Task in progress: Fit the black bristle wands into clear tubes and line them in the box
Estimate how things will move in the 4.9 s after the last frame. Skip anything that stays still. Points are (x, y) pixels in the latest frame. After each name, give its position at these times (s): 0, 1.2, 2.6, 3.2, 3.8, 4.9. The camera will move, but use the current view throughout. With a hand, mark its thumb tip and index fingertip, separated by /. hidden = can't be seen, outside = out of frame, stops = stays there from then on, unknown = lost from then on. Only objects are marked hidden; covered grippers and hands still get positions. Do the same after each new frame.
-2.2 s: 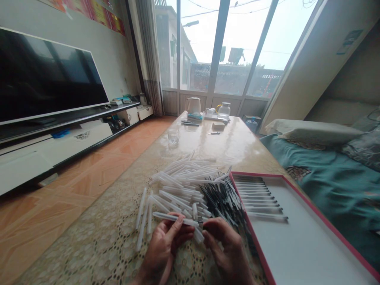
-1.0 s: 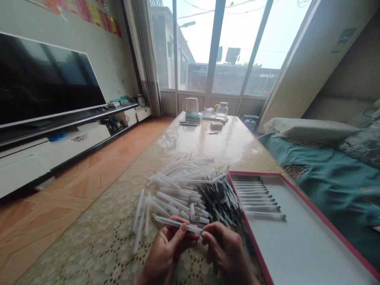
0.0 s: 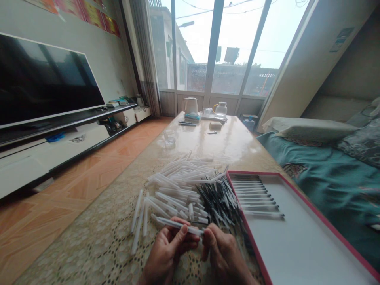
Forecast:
clear tube with black tip: (180, 226) (180, 226) (205, 209) (204, 208) (205, 218) (198, 230)
small clear cap: hidden hidden (189, 217) (190, 219) (178, 210) (185, 226)
left hand: (189, 227)/(188, 226) (189, 226)/(188, 226) (182, 222)/(193, 221) (183, 221)/(192, 217) (177, 209)/(177, 208) (189, 225)/(189, 226)
right hand: (206, 231)/(204, 247) (204, 233)/(204, 242) (218, 224)/(213, 226) (218, 225)/(213, 224) (225, 230)/(220, 226) (212, 236)/(216, 250)

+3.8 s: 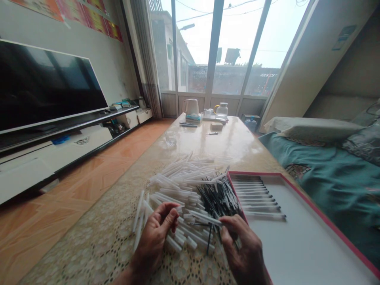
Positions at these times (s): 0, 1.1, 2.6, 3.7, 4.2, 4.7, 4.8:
clear tube with black tip: (205, 218) (198, 229) (261, 217) (271, 225) stops
small clear cap: (179, 210) (185, 226) hidden hidden hidden hidden hidden
left hand: (178, 210)/(178, 208) (189, 225)/(189, 226) (178, 216)/(180, 213) unknown
right hand: (225, 231)/(220, 227) (212, 236)/(216, 250) (260, 220)/(254, 218) (214, 239)/(221, 251) (214, 237)/(216, 248) (206, 236)/(207, 250) (206, 237)/(207, 253)

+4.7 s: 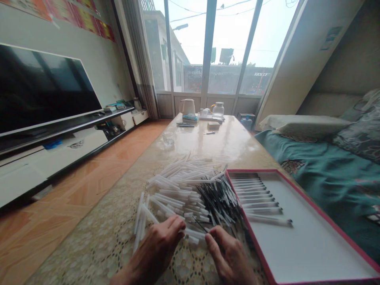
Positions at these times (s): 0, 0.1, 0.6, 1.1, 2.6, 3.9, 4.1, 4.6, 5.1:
clear tube with black tip: hidden hidden (176, 231) (168, 215) (176, 220) (183, 227) stops
left hand: (180, 231)/(185, 238) (182, 231)/(187, 238) (187, 222)/(182, 230) (172, 212)/(173, 218) (176, 220)/(180, 219) (189, 224)/(191, 225) (190, 224)/(192, 227) stops
right hand: (208, 234)/(209, 248) (207, 235)/(209, 251) (212, 228)/(211, 241) (217, 236)/(215, 246) (240, 222)/(235, 225) (205, 235)/(208, 238) (207, 231)/(208, 241) (209, 232)/(210, 248) (209, 234)/(208, 250)

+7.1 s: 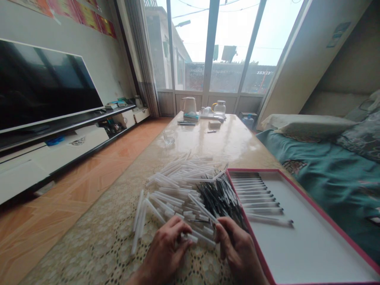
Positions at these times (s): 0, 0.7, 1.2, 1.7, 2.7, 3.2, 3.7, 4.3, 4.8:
clear tube with black tip: (204, 209) (207, 208) (197, 224) (196, 229) (238, 211) (263, 221) (263, 219) stops
small clear cap: (192, 237) (182, 218) (175, 211) (183, 223) (224, 204) (252, 219) hidden hidden hidden
left hand: (191, 240)/(194, 239) (186, 224)/(188, 214) (176, 209)/(172, 212) (186, 219)/(182, 224) (187, 219)/(187, 211) (181, 213)/(182, 213) (181, 214)/(181, 215) (166, 205)/(165, 202) (181, 228)/(184, 232)
right hand: (217, 227)/(213, 234) (221, 226)/(215, 227) (216, 238)/(211, 238) (213, 238)/(213, 243) (247, 221)/(240, 222) (272, 224)/(268, 224) (256, 210)/(252, 208) (207, 232)/(204, 226) (207, 237)/(208, 240)

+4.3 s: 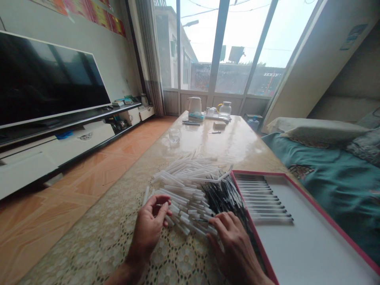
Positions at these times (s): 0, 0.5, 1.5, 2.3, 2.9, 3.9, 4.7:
clear tube with black tip: hidden hidden (179, 218) (164, 209) (184, 221) stops
left hand: (172, 202)/(171, 199) (186, 226)/(189, 229) (184, 210)/(187, 219) (169, 209)/(170, 209) (189, 220)/(190, 220) (186, 219)/(186, 219) (190, 220)/(192, 220)
right hand: (212, 231)/(208, 225) (211, 236)/(212, 240) (221, 216)/(219, 213) (226, 231)/(220, 228) (224, 227)/(218, 220) (228, 217)/(217, 206) (213, 230)/(209, 230)

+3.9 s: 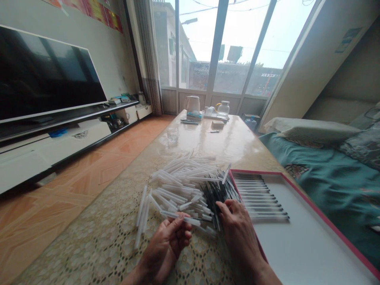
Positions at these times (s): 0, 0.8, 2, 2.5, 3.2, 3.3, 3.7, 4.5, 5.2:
clear tube with black tip: (180, 218) (181, 220) (185, 223) (186, 223) (186, 222) (187, 223) stops
left hand: (185, 218)/(185, 219) (189, 220)/(190, 220) (197, 225)/(196, 225) (195, 224)/(194, 224) (195, 223)/(195, 224) (195, 225)/(195, 225) (196, 225)/(196, 226) (196, 225)/(196, 226) (200, 231)/(200, 229)
right hand: (226, 216)/(215, 205) (212, 230)/(207, 229) (211, 229)/(213, 248) (211, 232)/(210, 248) (210, 232)/(208, 238) (211, 232)/(209, 246) stops

